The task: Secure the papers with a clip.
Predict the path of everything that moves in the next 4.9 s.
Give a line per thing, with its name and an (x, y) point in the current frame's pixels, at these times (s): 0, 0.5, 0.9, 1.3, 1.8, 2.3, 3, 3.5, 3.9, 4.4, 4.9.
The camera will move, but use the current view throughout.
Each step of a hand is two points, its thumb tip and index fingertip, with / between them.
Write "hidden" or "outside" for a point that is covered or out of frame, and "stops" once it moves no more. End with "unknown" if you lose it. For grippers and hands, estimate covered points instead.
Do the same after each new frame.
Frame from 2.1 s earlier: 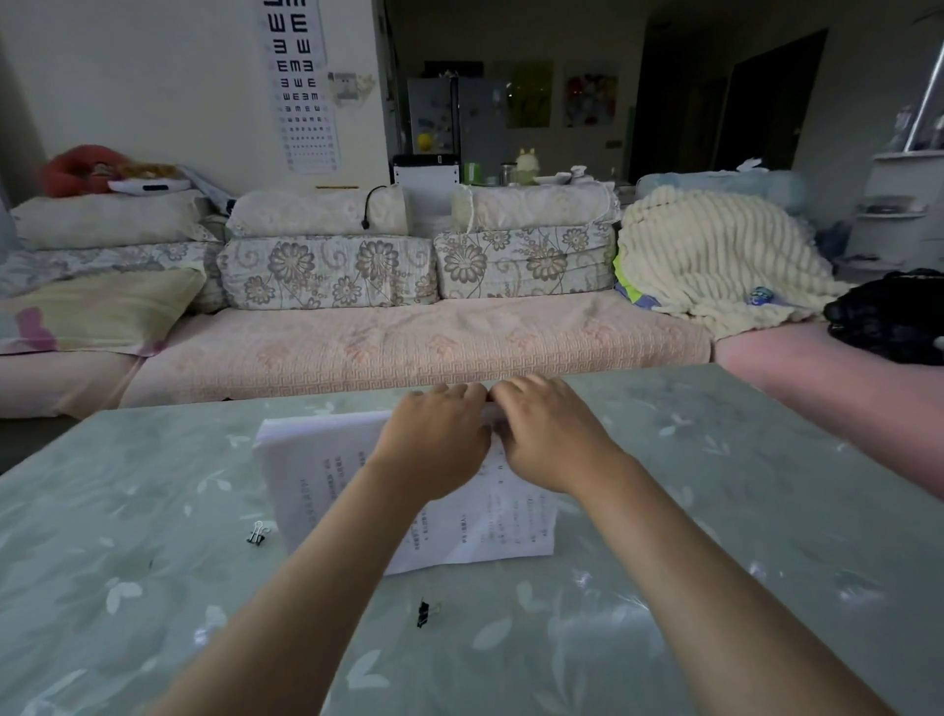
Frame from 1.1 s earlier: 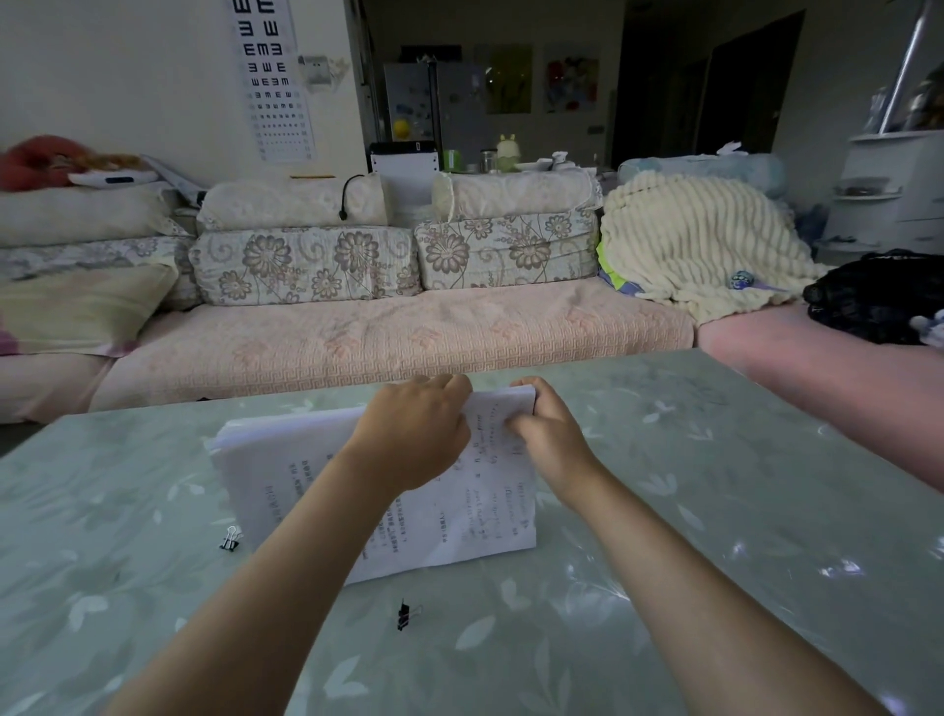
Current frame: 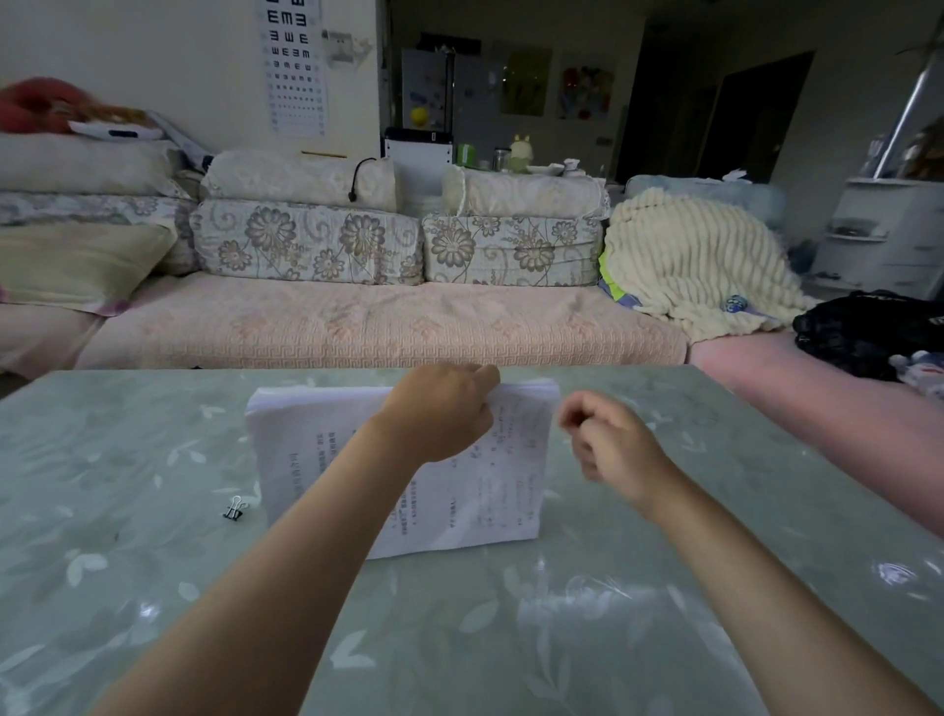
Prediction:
small black binder clip: (495, 495) (579, 395) (593, 378) (551, 355) (534, 360) (549, 377) (536, 384) (535, 385) (538, 392) (542, 395) (545, 395)
left hand: (486, 389)/(481, 385) (512, 397)/(504, 380) (529, 384)/(521, 384) (530, 388)/(527, 382) (526, 385)/(527, 375) (523, 384)/(516, 388) (522, 387)/(510, 396) (524, 386)/(520, 385) (529, 387)/(525, 381) (510, 385)/(500, 396) (515, 396)/(508, 403)
right hand: (577, 431)/(552, 423) (534, 392)/(536, 396) (579, 380)/(572, 371) (543, 363)/(540, 340) (539, 365)/(542, 320) (556, 375)/(556, 363) (544, 378)/(537, 370) (539, 375)/(533, 370) (534, 380)/(524, 385) (534, 383)/(522, 392) (536, 376)/(528, 387)

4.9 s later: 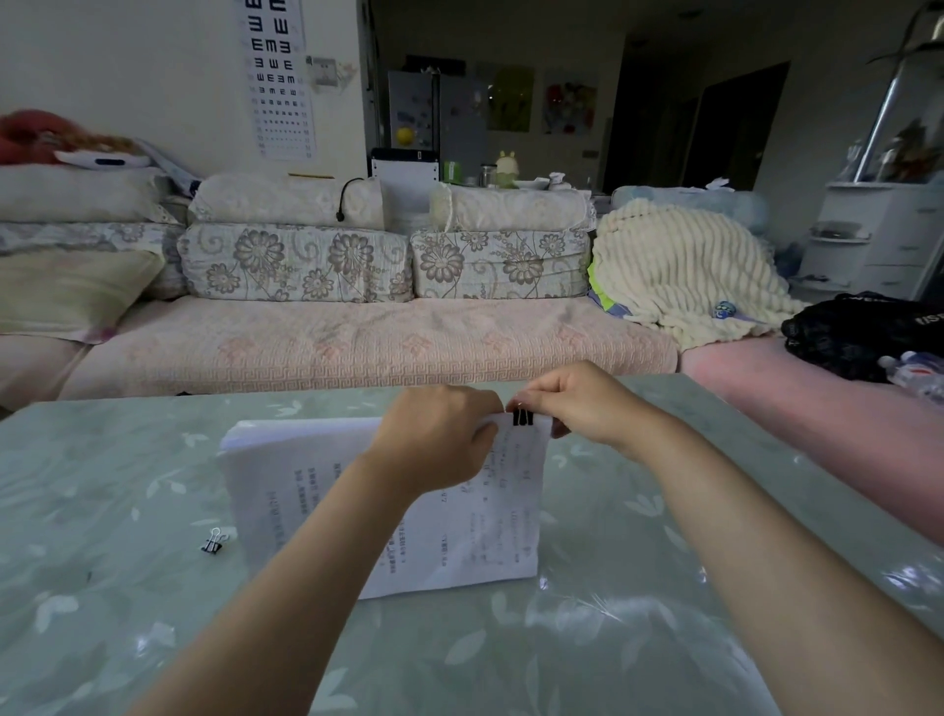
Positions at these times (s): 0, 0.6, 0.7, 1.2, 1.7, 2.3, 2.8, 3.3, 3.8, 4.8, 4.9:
stack of printed white papers: (394, 509) (403, 515) (404, 520) (421, 512) (414, 512) (410, 505) (418, 512) (418, 512) (413, 514) stops
small black binder clip: (211, 546) (211, 546) (211, 546) hidden hidden (224, 551) (285, 671) (275, 709) (274, 707) (265, 425) (252, 438)
left hand: (492, 418)/(486, 425) (509, 416)/(509, 414) (505, 415)/(505, 413) (399, 437)/(387, 433) (318, 436)/(312, 438) (224, 554)/(240, 545) (304, 713)/(314, 670) (280, 446)/(297, 434) (277, 435)/(302, 423) stops
right hand: (513, 397)/(506, 407) (506, 420)/(509, 419) (512, 449)/(509, 429) (451, 436)/(449, 399) (326, 442)/(327, 429) (332, 443)/(336, 430) (331, 443)/(328, 424) (325, 447)/(331, 432) (277, 673)/(297, 652) (303, 400)/(299, 393) (302, 399)/(300, 394)

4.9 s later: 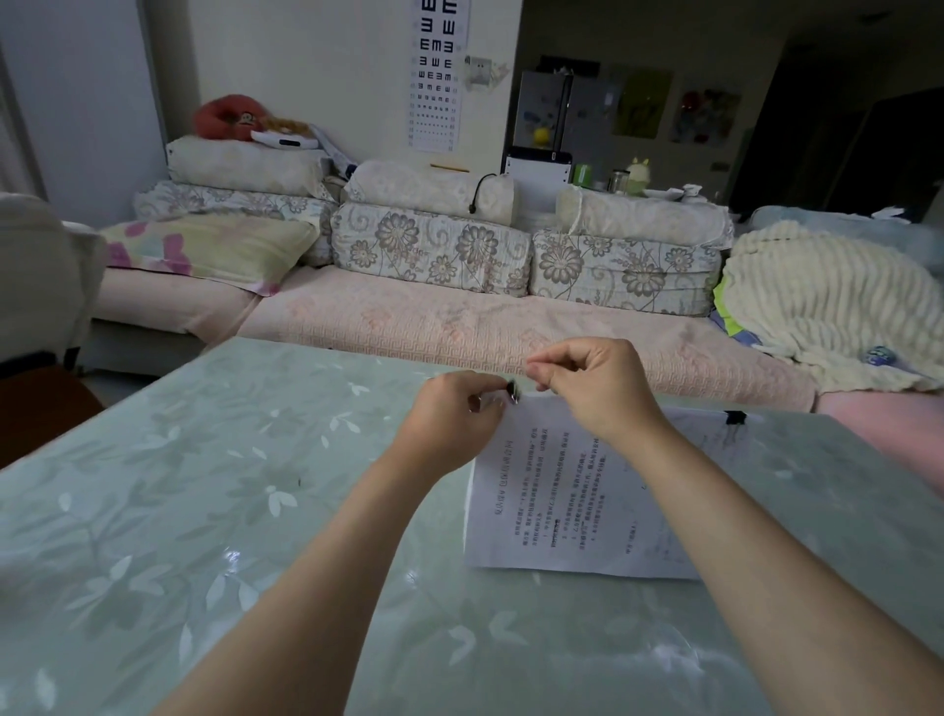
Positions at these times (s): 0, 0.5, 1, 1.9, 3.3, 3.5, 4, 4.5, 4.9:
stack of printed white papers: (605, 490) (604, 482) (602, 477) (599, 496) (561, 601) (564, 612) (552, 620) stops
small black binder clip: (735, 418) (731, 412) (721, 405) (712, 416) (626, 520) (632, 531) stops
small black binder clip: (512, 391) hidden hidden hidden hidden outside outside outside outside
left hand: (493, 399)/(512, 394) (494, 394)/(507, 389) (497, 394)/(509, 382) (532, 406)/(530, 403) (495, 596)/(500, 556) outside/(522, 713) outside outside outside
right hand: (527, 368)/(528, 363) (523, 516)/(533, 525) (560, 487)/(549, 483) (591, 414)/(596, 419) (519, 604)/(514, 561) outside outside outside outside

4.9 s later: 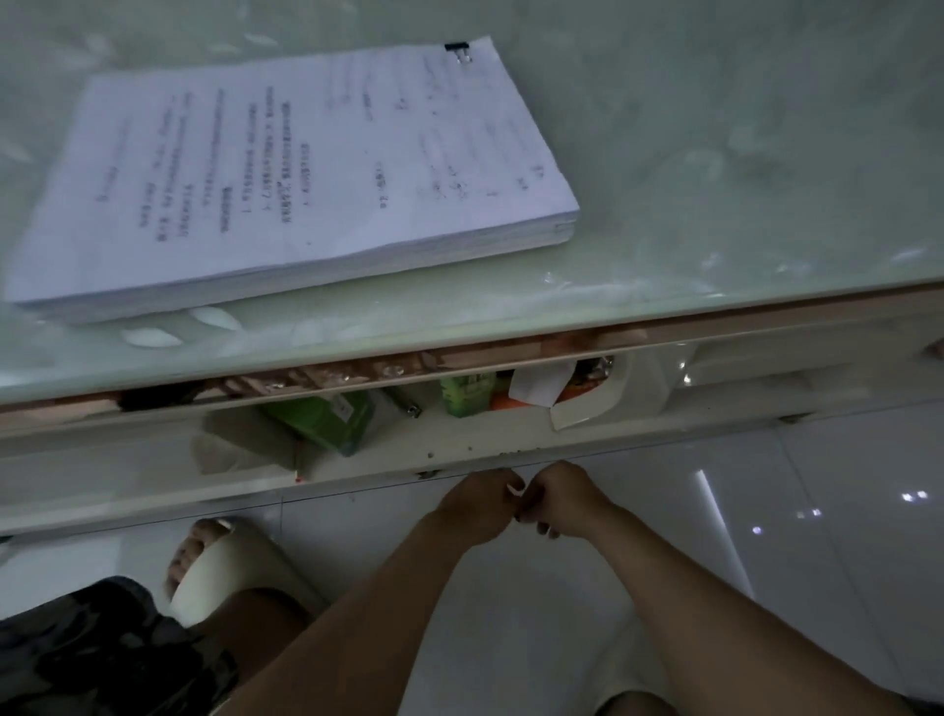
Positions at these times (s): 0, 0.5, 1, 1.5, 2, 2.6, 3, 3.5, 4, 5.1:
stack of printed white papers: (298, 165) (298, 165) (298, 165) (298, 165) (320, 214) (312, 225) (295, 185) outside outside outside
small black binder clip: (457, 49) (457, 49) (457, 49) (457, 49) (464, 41) (472, 31) (478, 24) outside outside hidden
small black binder clip: (520, 512) (455, 530) (230, 25) (254, 15) stops
left hand: (525, 497)/(520, 494) (454, 539)/(463, 538) (117, 71)/(158, 45) (184, 105)/(169, 42) (195, 157)/(205, 75) (267, 99)/(277, 9) (335, 37)/outside outside outside outside
right hand: (523, 518)/(529, 521) (454, 567)/(463, 511) (248, 53)/(249, 46) (252, 27)/(275, 26) (268, 134)/(293, 106) (423, 83)/(454, 96) (436, 26)/outside outside outside outside

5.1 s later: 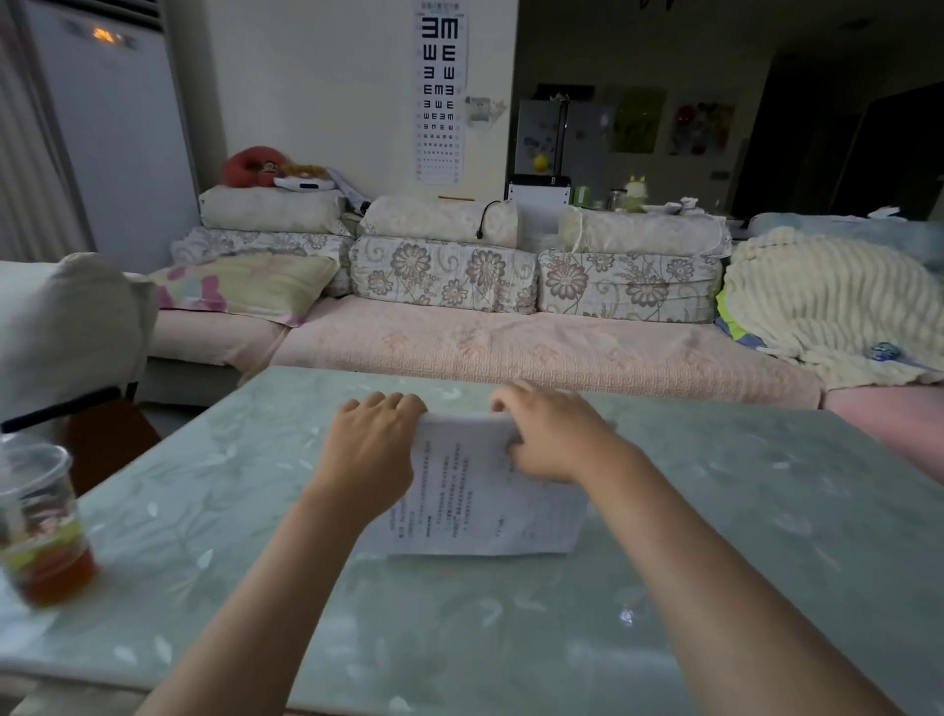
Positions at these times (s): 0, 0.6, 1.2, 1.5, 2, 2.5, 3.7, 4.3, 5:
stack of printed white papers: (475, 483) (447, 445) (447, 438) (441, 440) (437, 439) (431, 436) (435, 443) (439, 455) (459, 467)
small black binder clip: hidden (533, 374) (530, 369) (527, 369) (529, 377) (522, 371) (541, 406) (547, 422) (553, 438)
small black binder clip: (538, 496) (538, 496) (474, 466) (402, 397) (365, 392) (357, 389) (368, 401) (375, 408) hidden
left hand: (396, 439)/(414, 420) (392, 415)/(401, 396) (379, 402)/(381, 393) (359, 404)/(365, 404) (359, 400)/(364, 398) (357, 398)/(361, 393) (363, 410)/(361, 401) (370, 413)/(371, 404) (427, 439)/(433, 413)
right hand: (510, 441)/(498, 418) (529, 410)/(538, 367) (483, 471)/(480, 463) (409, 404)/(401, 392) (370, 398)/(366, 386) (357, 396)/(357, 382) (370, 377)/(368, 384) (368, 430)/(360, 412) (446, 443)/(441, 443)

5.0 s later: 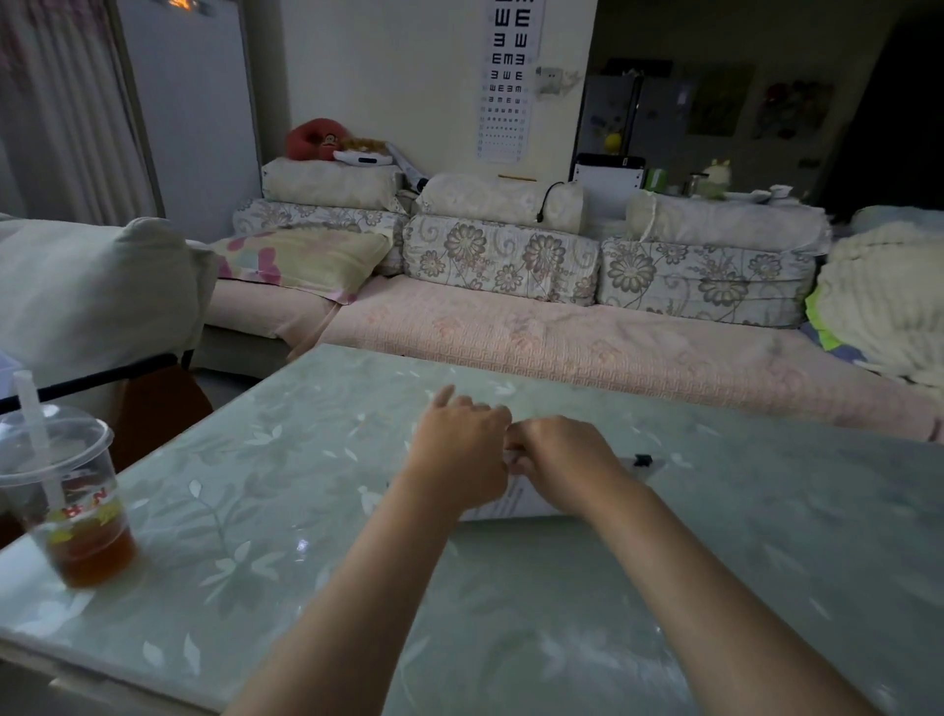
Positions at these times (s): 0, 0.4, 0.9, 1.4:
stack of printed white papers: (528, 484) (572, 471) (634, 501) (638, 567)
small black binder clip: (642, 461) (692, 375) (567, 414) (564, 473)
small black binder clip: hidden hidden (527, 548) (538, 628)
left hand: (494, 448)/(501, 418) (520, 417)/(537, 410) (564, 504)/(564, 506) (588, 574)/(549, 539)
right hand: (514, 454)/(508, 453) (614, 446)/(664, 372) (687, 501)/(680, 506) (674, 591)/(721, 552)

